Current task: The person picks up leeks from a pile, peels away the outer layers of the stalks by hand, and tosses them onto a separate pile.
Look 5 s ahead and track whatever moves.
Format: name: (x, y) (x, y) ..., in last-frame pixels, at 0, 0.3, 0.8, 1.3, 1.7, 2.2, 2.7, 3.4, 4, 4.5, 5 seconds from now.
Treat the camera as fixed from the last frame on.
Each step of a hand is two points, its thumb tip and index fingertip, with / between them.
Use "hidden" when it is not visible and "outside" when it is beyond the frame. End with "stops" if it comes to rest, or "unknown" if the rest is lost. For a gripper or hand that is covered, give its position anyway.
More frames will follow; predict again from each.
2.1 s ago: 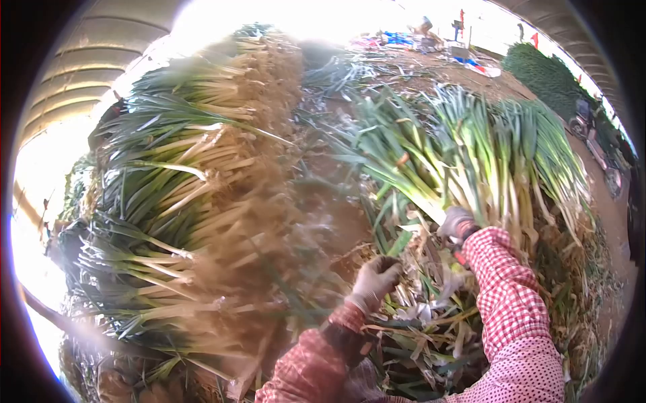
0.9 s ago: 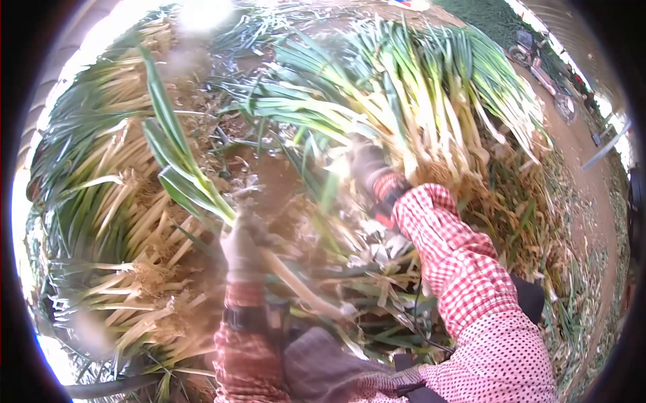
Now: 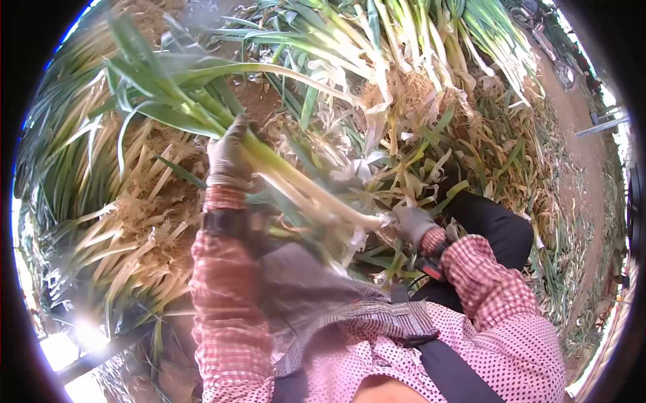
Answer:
bunch of leeks: (247, 149) (234, 149) (200, 116) (202, 166) (199, 187) (193, 161) (303, 168) (65, 225) hidden hidden hidden
left hand: (236, 113)/(244, 118) (243, 129)/(254, 134) (208, 98)/(208, 98) (159, 140)/(163, 142) (179, 147)/(184, 144) (181, 145)/(169, 148) (321, 160)/(315, 165) (51, 221)/(51, 215) (275, 138)/(275, 135) (279, 110)/(283, 106) (281, 109)/(285, 107)
right hand: (392, 220)/(396, 214) (397, 233)/(399, 225) (257, 149)/(255, 131) (410, 230)/(412, 205) (366, 270)/(361, 267) (481, 245)/(501, 200) (357, 241)/(339, 241) (220, 293)/(199, 210) (358, 75)/(367, 53) (355, 191)/(354, 190) (359, 75)/(366, 65)

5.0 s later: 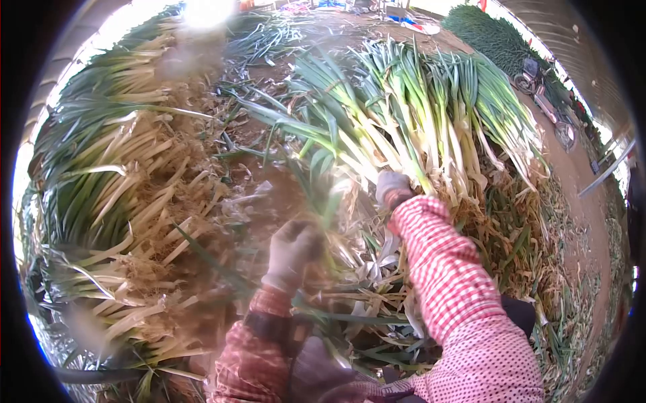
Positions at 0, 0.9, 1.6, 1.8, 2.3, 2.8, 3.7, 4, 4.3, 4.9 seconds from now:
bunch of leeks: (345, 156) (247, 244) (204, 259) (198, 251) (209, 261) (232, 248) (314, 279) (278, 251) (271, 253) (229, 253)
left hand: (308, 228)/(311, 225) (259, 232)/(255, 217) (194, 246)/(200, 231) (184, 241)/(187, 226) (203, 238)/(206, 235) (237, 228)/(234, 232) (315, 246)/(328, 255) (276, 237)/(286, 232) (264, 238)/(280, 215) (196, 238)/(213, 227)
right hand: (378, 184)/(385, 173) (385, 299)/(375, 287) (275, 313)/(266, 306) (356, 387)/(356, 382) (316, 382)/(321, 378) (306, 231)/(310, 218) (362, 368)/(354, 364) (435, 369)/(422, 357) (319, 337)/(309, 312) (452, 342)/(463, 314)

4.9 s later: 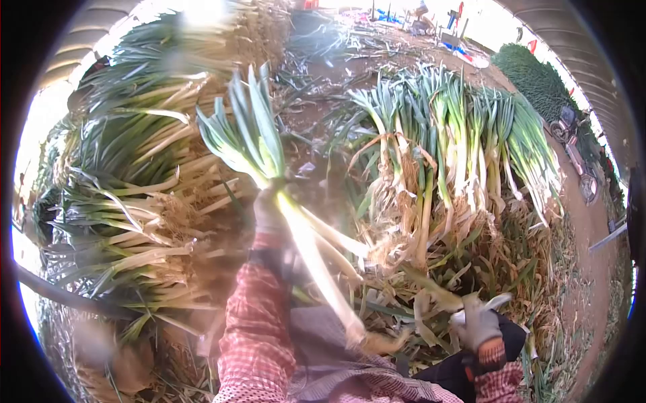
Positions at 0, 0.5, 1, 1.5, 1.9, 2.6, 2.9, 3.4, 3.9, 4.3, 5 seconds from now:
bunch of leeks: (286, 204) (328, 230) (255, 223) (99, 222) hidden hidden hidden hidden hidden hidden hidden
bunch of leeks: hidden hidden hidden hidden (382, 144) (388, 131) (406, 149) (381, 203) (398, 198) (346, 224) (306, 228)
left hand: (271, 177)/(287, 173) (339, 214)/(330, 212) (263, 196)/(257, 171) (96, 200)/(101, 212) (357, 199)/(354, 188) (344, 177)/(345, 176) (353, 184)/(364, 189) (342, 182)/(354, 180) (321, 173)/(342, 183) (321, 186)/(334, 187) (271, 170)/(285, 167)
right hand: (456, 324)/(468, 301) (372, 299)/(357, 307) (275, 349)/(271, 337) (192, 289)/(188, 264) (372, 267)/(373, 260) (383, 157)/(387, 157) (391, 238)/(391, 234) (383, 294)/(383, 285) (426, 285)/(429, 269) (348, 264)/(355, 240) (368, 281)/(367, 270)

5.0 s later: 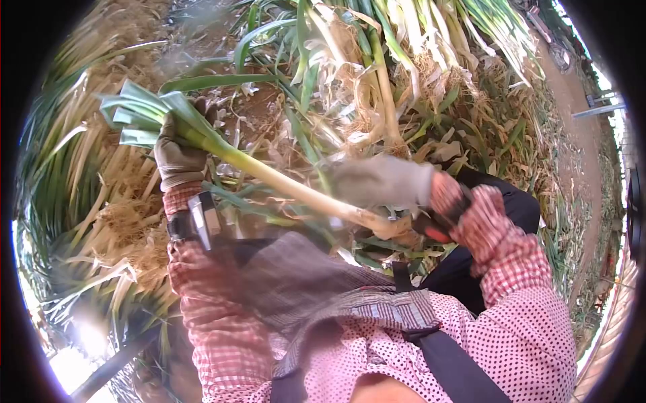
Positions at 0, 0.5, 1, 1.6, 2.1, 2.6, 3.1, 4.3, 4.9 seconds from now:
bunch of leeks: (237, 159) (266, 158) (243, 157) (239, 163) (255, 173) (249, 148) (213, 162) (181, 249) (141, 179)
left hand: (166, 116)/(182, 101) (159, 120)/(172, 106) (120, 156)/(131, 143) (117, 151)/(134, 129) (94, 180)/(106, 182) (159, 130)/(174, 123) (182, 120)/(185, 127) (239, 122)/(254, 119) (157, 148)/(158, 150)
right hand: (343, 197)/(336, 178) (380, 185)/(380, 166) (480, 184)/(463, 187) (369, 191)/(369, 181) (438, 186)/(420, 190) (374, 171)/(364, 179) (346, 110)/(353, 85) (378, 249)/(365, 226) (395, 148)/(397, 134)

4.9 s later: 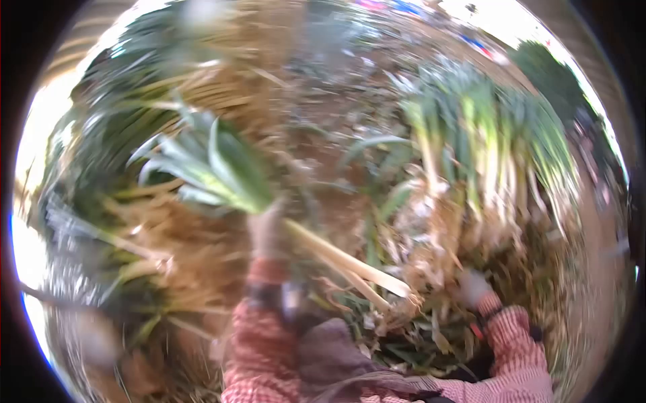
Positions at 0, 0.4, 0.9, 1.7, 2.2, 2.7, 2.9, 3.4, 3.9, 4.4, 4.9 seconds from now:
bunch of leeks: (283, 222) (331, 216) (384, 259) (360, 248) (335, 233) (391, 258) (388, 257) (382, 275) (310, 247) (116, 217) hidden
left hand: (283, 196)/(282, 197) (343, 191)/(346, 196) (377, 215)/(381, 218) (345, 200)/(348, 202) (343, 201)/(331, 190) (409, 265)/(405, 248) (406, 256)/(401, 244) (396, 251)/(385, 257) (329, 231)/(292, 176) (134, 202)/(138, 211) (368, 220)/(371, 215)
right hand: (448, 281)/(452, 270) (425, 183)/(433, 170) (420, 319)/(414, 314) (440, 313)/(447, 309) (435, 328)/(441, 317) (433, 118)/(437, 117) (543, 180)/(541, 182) (412, 349)/(399, 352) (320, 377)/(315, 349) (208, 318)/(200, 286) (424, 245)/(429, 239)

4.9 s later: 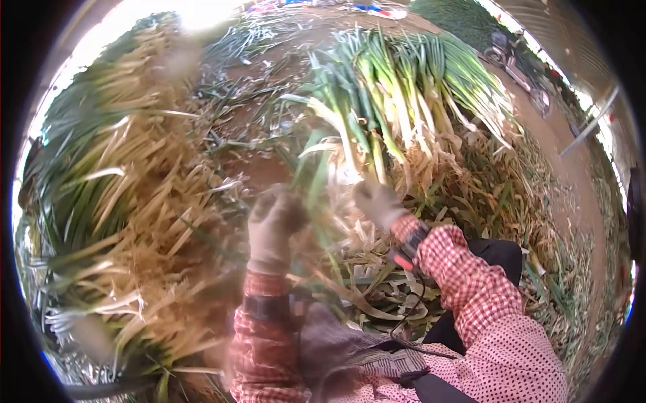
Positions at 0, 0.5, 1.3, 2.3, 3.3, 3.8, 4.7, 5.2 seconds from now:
bunch of leeks: (345, 141) (326, 160) (285, 196) (361, 176) (301, 211) (268, 225) (262, 224) (302, 226)
left hand: (282, 194)/(284, 189) (315, 168)/(323, 169) (284, 173)/(284, 185) (338, 160)/(354, 160) (263, 198)/(276, 181) (252, 195)/(261, 192) (237, 187)/(247, 189) (258, 183)/(268, 185)
right hand: (354, 199)/(358, 194) (345, 231)/(348, 219) (367, 189)/(373, 184) (400, 259)/(405, 248) (410, 257)/(409, 257) (504, 266)/(499, 282) (421, 304)/(423, 299) (402, 280)/(390, 281)

